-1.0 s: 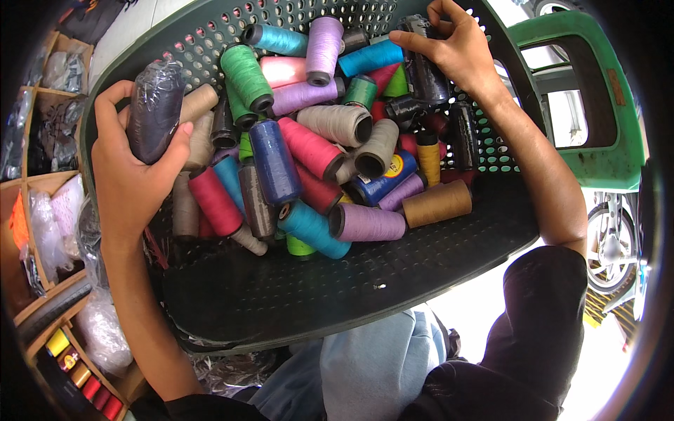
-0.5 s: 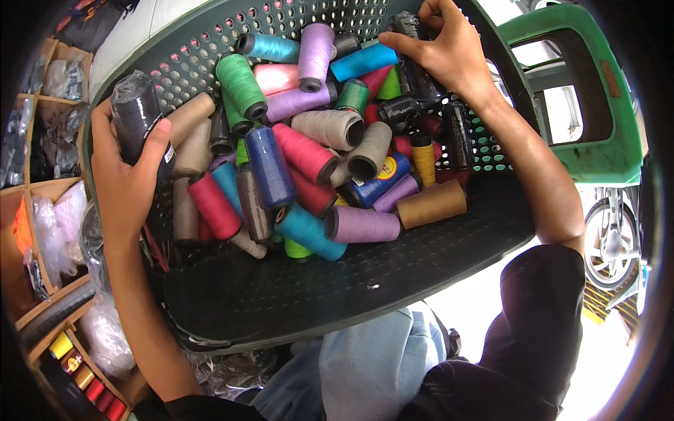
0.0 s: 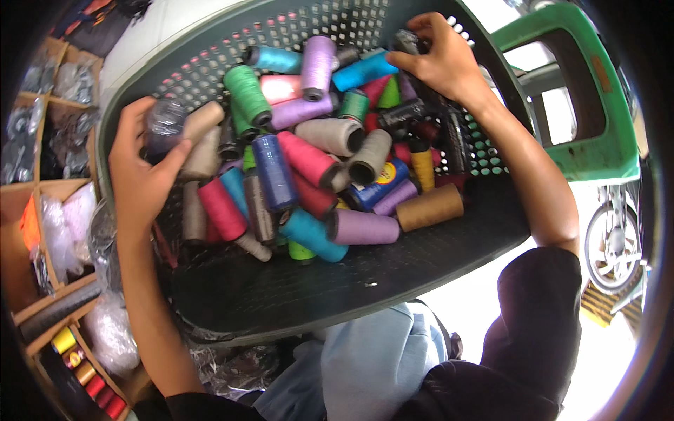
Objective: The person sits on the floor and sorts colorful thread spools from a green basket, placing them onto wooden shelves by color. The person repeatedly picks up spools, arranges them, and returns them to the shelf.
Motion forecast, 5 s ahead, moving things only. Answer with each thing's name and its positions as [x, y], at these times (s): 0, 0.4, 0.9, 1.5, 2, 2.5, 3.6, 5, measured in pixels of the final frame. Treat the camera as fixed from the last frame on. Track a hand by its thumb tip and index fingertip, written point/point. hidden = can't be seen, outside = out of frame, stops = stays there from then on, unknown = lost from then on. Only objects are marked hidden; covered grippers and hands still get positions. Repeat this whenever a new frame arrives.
black plastic-wrapped thread spool: [162, 131] [153, 136] [57, 334] outside hidden hidden hidden hidden
black plastic-wrapped thread spool: [414, 58] [404, 55] [408, 56] [71, 402] hidden hidden hidden hidden
left hand: [180, 140]/[160, 103] [148, 119]/[158, 107] [56, 319]/[47, 289] [121, 420]/[109, 404] unknown
right hand: [392, 56]/[418, 24] [388, 60]/[402, 36] [396, 55]/[399, 23] [74, 345]/[51, 355] [72, 374]/[71, 387] unknown

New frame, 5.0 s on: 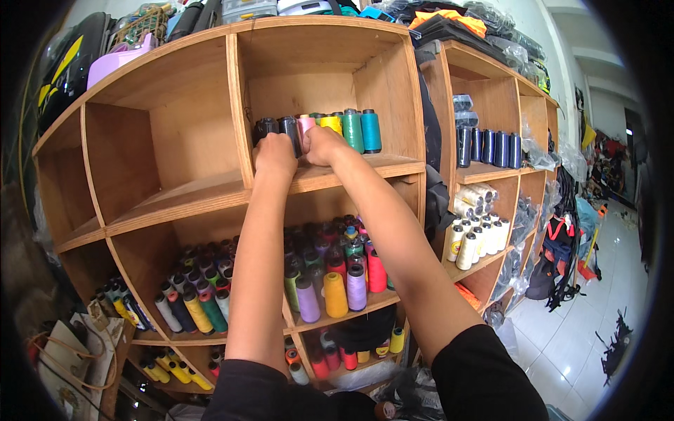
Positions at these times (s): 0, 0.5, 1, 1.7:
left hand: [287, 156]/[282, 150] [284, 156]/[281, 154] [292, 143]/[286, 141] [295, 189]/[296, 176]
right hand: [310, 160]/[308, 152] [305, 163]/[310, 155] [309, 154]/[312, 149] [441, 336]/[451, 332]

